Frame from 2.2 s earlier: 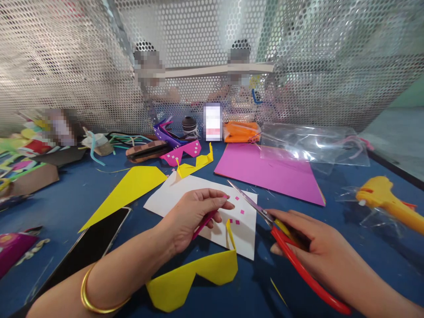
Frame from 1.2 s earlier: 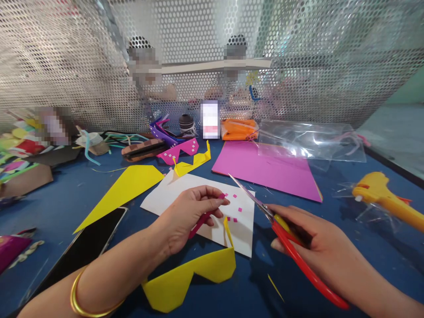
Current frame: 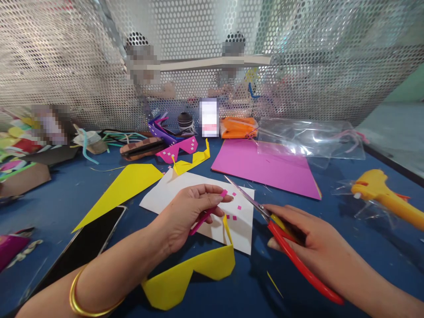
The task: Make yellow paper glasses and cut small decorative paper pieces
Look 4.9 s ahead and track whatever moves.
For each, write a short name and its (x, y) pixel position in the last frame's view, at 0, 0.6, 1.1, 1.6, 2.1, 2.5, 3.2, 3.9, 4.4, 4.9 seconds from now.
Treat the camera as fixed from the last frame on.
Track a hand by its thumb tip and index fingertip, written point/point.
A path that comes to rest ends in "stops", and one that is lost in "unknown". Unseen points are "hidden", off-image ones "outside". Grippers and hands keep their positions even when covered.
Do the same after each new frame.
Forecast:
right hand: (266, 235)/(257, 210) (265, 236)/(256, 210) (265, 236)/(257, 209) (266, 236)/(258, 209) (265, 236)/(258, 208) (269, 239)/(262, 209) (267, 243)/(255, 212) (270, 246)/(252, 215) stops

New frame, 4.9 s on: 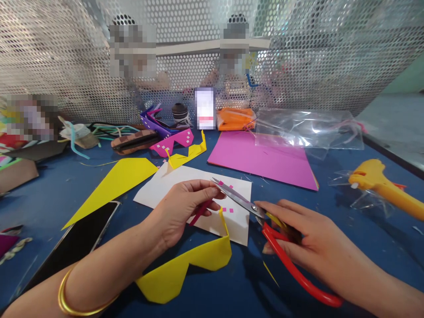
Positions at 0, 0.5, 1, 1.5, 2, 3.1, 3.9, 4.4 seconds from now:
left hand: (221, 189)/(223, 192) (221, 191)/(223, 195) (220, 196)/(223, 200) (221, 195)/(222, 201) (217, 189)/(219, 186) (221, 192)/(220, 189) (220, 188)/(223, 192) (221, 190)/(224, 195)
right hand: (266, 235)/(248, 210) (262, 243)/(250, 212) (264, 245)/(259, 235) (264, 242)/(262, 236) (264, 238)/(254, 206) (267, 235)/(252, 211) (264, 240)/(252, 212) (265, 240)/(253, 214)

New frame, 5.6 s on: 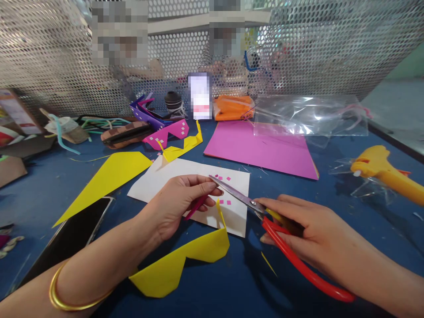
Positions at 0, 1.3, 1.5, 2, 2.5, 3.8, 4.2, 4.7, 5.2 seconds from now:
red and yellow handled scissors: (267, 219) (268, 218) (268, 217) (268, 217) (268, 220) (268, 221) (273, 210) (269, 215) (267, 219)
left hand: (219, 183)/(219, 188) (216, 182)/(217, 180) (217, 181)/(218, 180) (217, 181)/(220, 185) (218, 185)/(222, 189) (218, 185)/(220, 192) (213, 177)/(215, 179) stops
right hand: (260, 232)/(258, 222) (262, 228)/(249, 202) (263, 228)/(250, 202) (260, 228)/(249, 203) (261, 233)/(250, 202) (262, 233)/(252, 214) (265, 220)/(256, 194) (263, 230)/(253, 199) (261, 231)/(250, 205)

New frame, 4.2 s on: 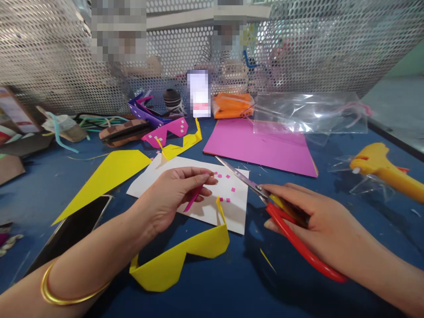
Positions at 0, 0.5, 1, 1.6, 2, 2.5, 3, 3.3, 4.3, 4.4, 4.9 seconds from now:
red and yellow handled scissors: (272, 207) (268, 212) (266, 216) stops
left hand: (212, 175)/(214, 176) (212, 177)/(213, 173) (215, 180)/(212, 175) (218, 181)/(217, 181) (218, 179)/(217, 182) (217, 181)/(216, 185) (216, 182)/(217, 185) (217, 181)/(217, 186) (212, 175)/(211, 174) (213, 176)/(212, 175) (216, 179)/(213, 177)
right hand: (263, 217)/(255, 192) (262, 227)/(252, 197) (260, 228)/(249, 202) (260, 227)/(249, 203) (259, 225)/(249, 200) (259, 230)/(250, 200) (259, 230)/(254, 221) (260, 229)/(252, 216) (260, 227)/(251, 198) (261, 228)/(251, 200) (258, 229)/(249, 207)

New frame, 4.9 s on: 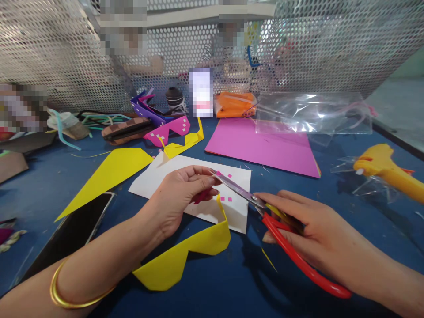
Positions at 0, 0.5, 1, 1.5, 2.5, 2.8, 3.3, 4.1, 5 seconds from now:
red and yellow handled scissors: (268, 216) (267, 215) (268, 215) (268, 217) (267, 217) (267, 217) (272, 206) (270, 212) (268, 217)
left hand: (218, 178)/(216, 176) (220, 179)/(219, 179) (219, 179)/(219, 183) (220, 185)/(221, 185) (220, 182)/(219, 188) (219, 184)/(220, 187) (219, 179)/(220, 180) (215, 173)/(213, 169) (217, 180)/(217, 172)
right hand: (260, 228)/(251, 207) (262, 227)/(250, 203) (261, 227)/(250, 201) (261, 228)/(256, 219) (261, 229)/(250, 212) (261, 229)/(249, 209) (264, 218)/(255, 194) (264, 228)/(254, 196) (261, 228)/(249, 203)

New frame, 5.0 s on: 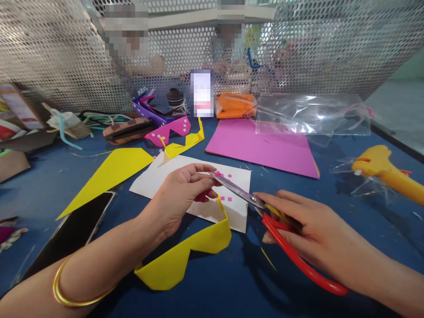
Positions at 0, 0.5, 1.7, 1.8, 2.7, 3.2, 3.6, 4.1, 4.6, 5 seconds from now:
left hand: (217, 179)/(217, 171) (218, 176)/(221, 180) (220, 180)/(220, 188) (220, 180)/(220, 188) (218, 175)/(214, 173) (219, 177)/(216, 176) (219, 177)/(218, 177) (221, 180)/(221, 185) stops
right hand: (261, 227)/(249, 203) (261, 227)/(252, 213) (260, 228)/(252, 214) (259, 228)/(253, 213) (261, 226)/(252, 195) (261, 226)/(256, 219) (262, 226)/(250, 205) (260, 228)/(250, 205) (260, 228)/(251, 206) (262, 228)/(251, 218)

